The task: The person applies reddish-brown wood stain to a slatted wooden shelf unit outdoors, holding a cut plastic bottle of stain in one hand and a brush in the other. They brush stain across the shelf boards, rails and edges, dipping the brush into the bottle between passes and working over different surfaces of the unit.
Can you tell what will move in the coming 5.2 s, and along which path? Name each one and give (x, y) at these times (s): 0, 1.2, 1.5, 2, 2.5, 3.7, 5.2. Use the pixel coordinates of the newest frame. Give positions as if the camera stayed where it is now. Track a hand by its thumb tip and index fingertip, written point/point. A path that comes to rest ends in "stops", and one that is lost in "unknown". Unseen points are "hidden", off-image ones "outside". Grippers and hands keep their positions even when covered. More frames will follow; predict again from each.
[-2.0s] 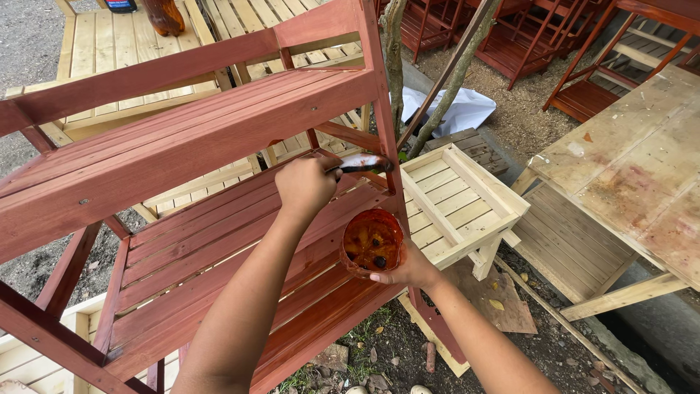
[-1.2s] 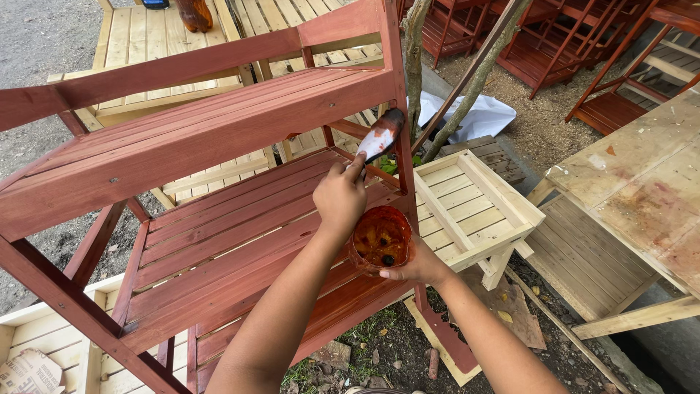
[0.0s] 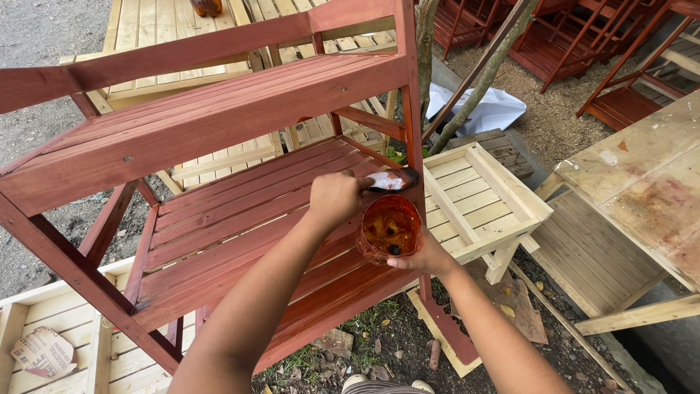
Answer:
cloth-wrapped brush: (383, 181) (365, 151) (359, 150) (368, 141) (349, 134) (352, 137) (318, 138)
left hand: (365, 191)/(373, 182) (349, 161)/(346, 162) (346, 160)/(342, 164) (349, 142)/(347, 142) (332, 131)/(326, 128) (343, 142)/(337, 147) (308, 140)/(308, 141)

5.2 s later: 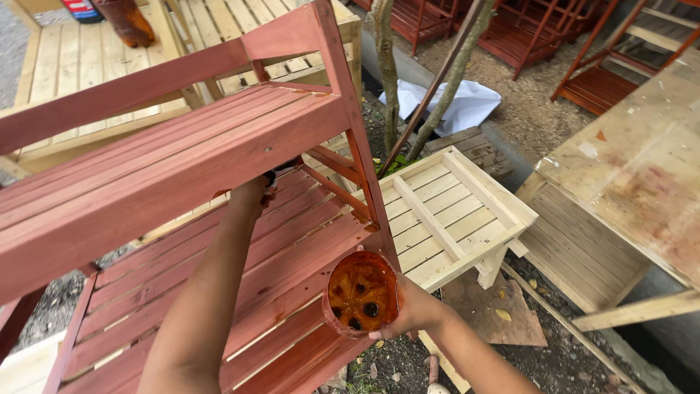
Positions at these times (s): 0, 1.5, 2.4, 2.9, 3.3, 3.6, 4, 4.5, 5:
cloth-wrapped brush: (276, 172) (259, 205) (338, 149) (330, 155) (318, 156) (297, 165) (267, 179) (316, 159) hidden
cut plastic bottle bottom of stain: (362, 293) (369, 278) (365, 287) (365, 291) (361, 296) (362, 293) (364, 292) (363, 295) (365, 298)
left hand: (264, 177)/(264, 176) (255, 198)/(252, 189) (306, 124)/(306, 130) (281, 117)/(282, 122) (279, 117)/(279, 121) (269, 123)/(268, 126) (262, 180)/(258, 193) (321, 165)/(317, 158) (305, 131)/(303, 128)
right hand: (377, 338)/(359, 266) (379, 321)/(369, 260) (372, 333)/(363, 265) (373, 337)/(367, 269) (371, 341)/(360, 266) (374, 339)/(362, 261) (378, 338)/(362, 250) (379, 340)/(362, 250) (384, 341)/(362, 250)

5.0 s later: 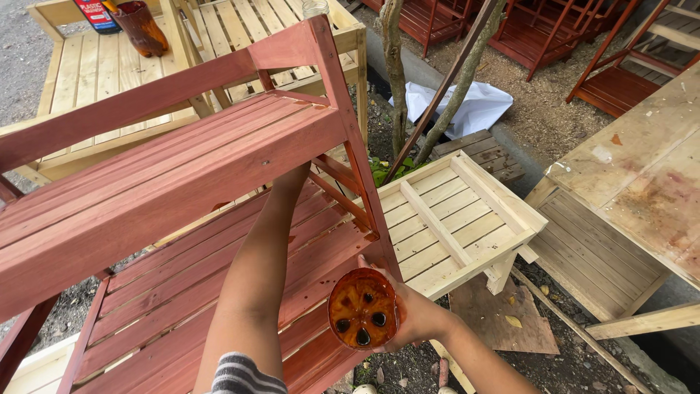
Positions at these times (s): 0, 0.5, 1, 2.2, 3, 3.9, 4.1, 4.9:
cloth-wrapped brush: hidden hidden hidden (296, 174) (287, 185) (305, 244) (263, 273) (305, 343)
cut plastic bottle bottom of stain: (364, 309) (360, 317) (361, 316) (357, 304) (358, 299) (435, 243) (441, 251) (443, 285)
left hand: (309, 138)/(307, 136) (303, 123)/(301, 119) (297, 131)/(296, 126) (297, 172)/(294, 172) (263, 192)/(267, 190) (290, 246)/(291, 248) (238, 286)/(247, 283) (285, 360)/(295, 352)
right hand: (382, 353)/(362, 260) (374, 360)/(365, 258) (381, 359)/(363, 263) (379, 343)/(360, 251) (373, 342)/(357, 246) (445, 273)/(427, 236) (451, 280)/(439, 233) (444, 314)/(444, 264)

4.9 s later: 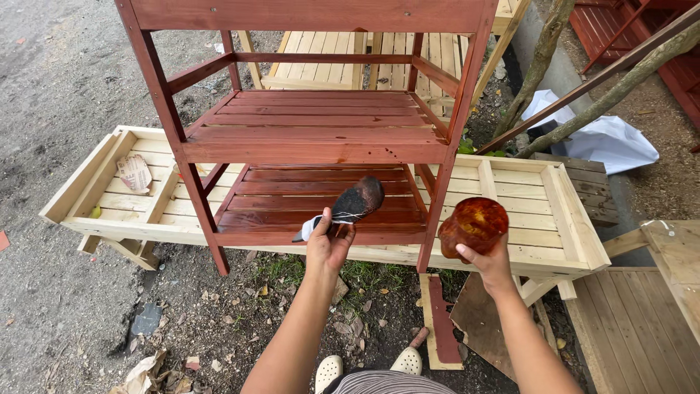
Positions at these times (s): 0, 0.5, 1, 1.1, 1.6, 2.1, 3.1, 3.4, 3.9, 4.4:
cloth-wrapped brush: (342, 210) (292, 234) (308, 269) (311, 269) (275, 232) (281, 224) (386, 230) (393, 187) (386, 185) (349, 131)
cut plastic bottle bottom of stain: (474, 229) (348, 248) (319, 260) (320, 260) (300, 237) (308, 230) (393, 220) (437, 220) (450, 200) (445, 193)
left hand: (324, 210)/(332, 213) (293, 243)/(288, 230) (307, 281)/(305, 267) (310, 282)/(307, 269) (286, 238)/(274, 231) (292, 232)/(280, 227) (387, 239)/(388, 223) (401, 191)/(394, 185) (384, 185)/(379, 179) (344, 133)/(342, 128)
right hand: (460, 248)/(485, 216) (337, 278)/(357, 224) (311, 295)/(322, 237) (313, 294)/(323, 236) (305, 265)/(299, 210) (302, 261)/(306, 199) (379, 250)/(400, 196) (419, 244)/(447, 204) (432, 224)/(459, 185) (435, 218)/(450, 179)

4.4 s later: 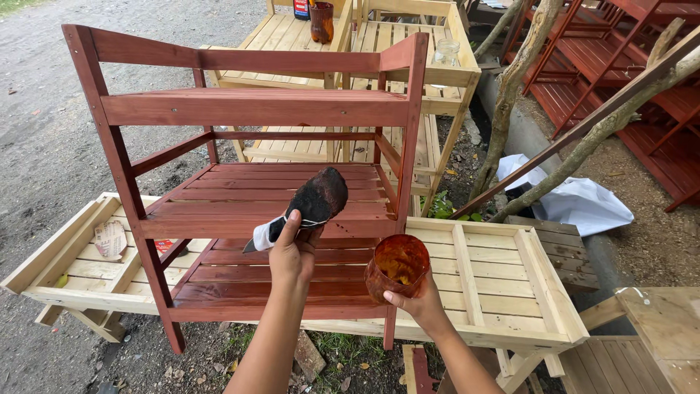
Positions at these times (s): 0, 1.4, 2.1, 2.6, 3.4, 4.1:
cloth-wrapped brush: (301, 211) (317, 135) (98, 126) (122, 129) (374, 133) (308, 141)
cut plastic bottle bottom of stain: (397, 268) (358, 246) (355, 241) (357, 242) (364, 252) (350, 255)
left hand: (294, 214)/(295, 207) (326, 139)/(316, 135) (105, 125)/(91, 127) (140, 141)/(120, 127) (387, 152)/(383, 139) (315, 141)/(307, 139)
right hand: (386, 295)/(403, 254) (341, 267)/(369, 230) (338, 261)/(365, 227) (340, 261)/(366, 228) (346, 275)/(366, 233) (338, 279)/(372, 227)

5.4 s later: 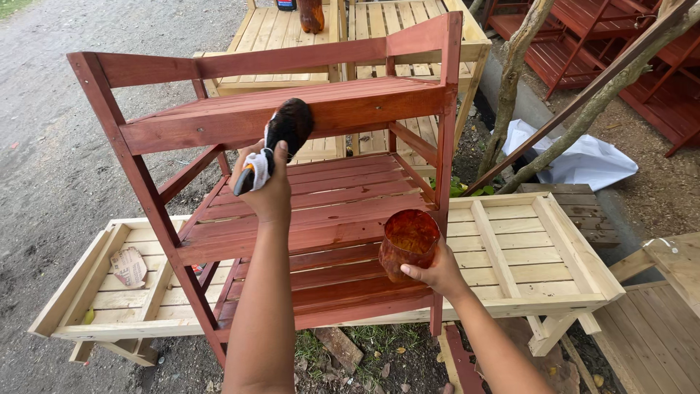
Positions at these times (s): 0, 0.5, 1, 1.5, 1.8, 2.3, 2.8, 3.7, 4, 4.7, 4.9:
cloth-wrapped brush: (276, 143) (290, 150) (434, 134) (232, 152) (153, 167) (227, 159) (126, 162) (399, 122) (452, 119) (254, 154) (203, 166)
cut plastic bottle bottom of stain: (409, 244) (435, 247) (491, 241) (447, 229) (417, 230) (369, 232) (368, 228) (450, 231) (469, 234) (423, 232) (428, 241)
left hand: (282, 145)/(269, 146) (301, 151)/(292, 146) (439, 138)/(430, 127) (240, 152)/(224, 155) (160, 164)/(146, 168) (235, 171)/(222, 157) (138, 160)/(122, 162) (417, 135)/(410, 122) (458, 143)/(458, 120) (259, 155)/(245, 156) (213, 162)/(198, 165)
right hand: (402, 269)/(413, 227) (430, 271)/(441, 228) (476, 264)/(496, 226) (432, 255)/(453, 213) (404, 255)/(423, 213) (360, 260)/(375, 214) (358, 256)/(375, 212) (435, 254)/(457, 215) (455, 256)/(479, 220) (407, 259)/(432, 215) (408, 268)/(437, 222)

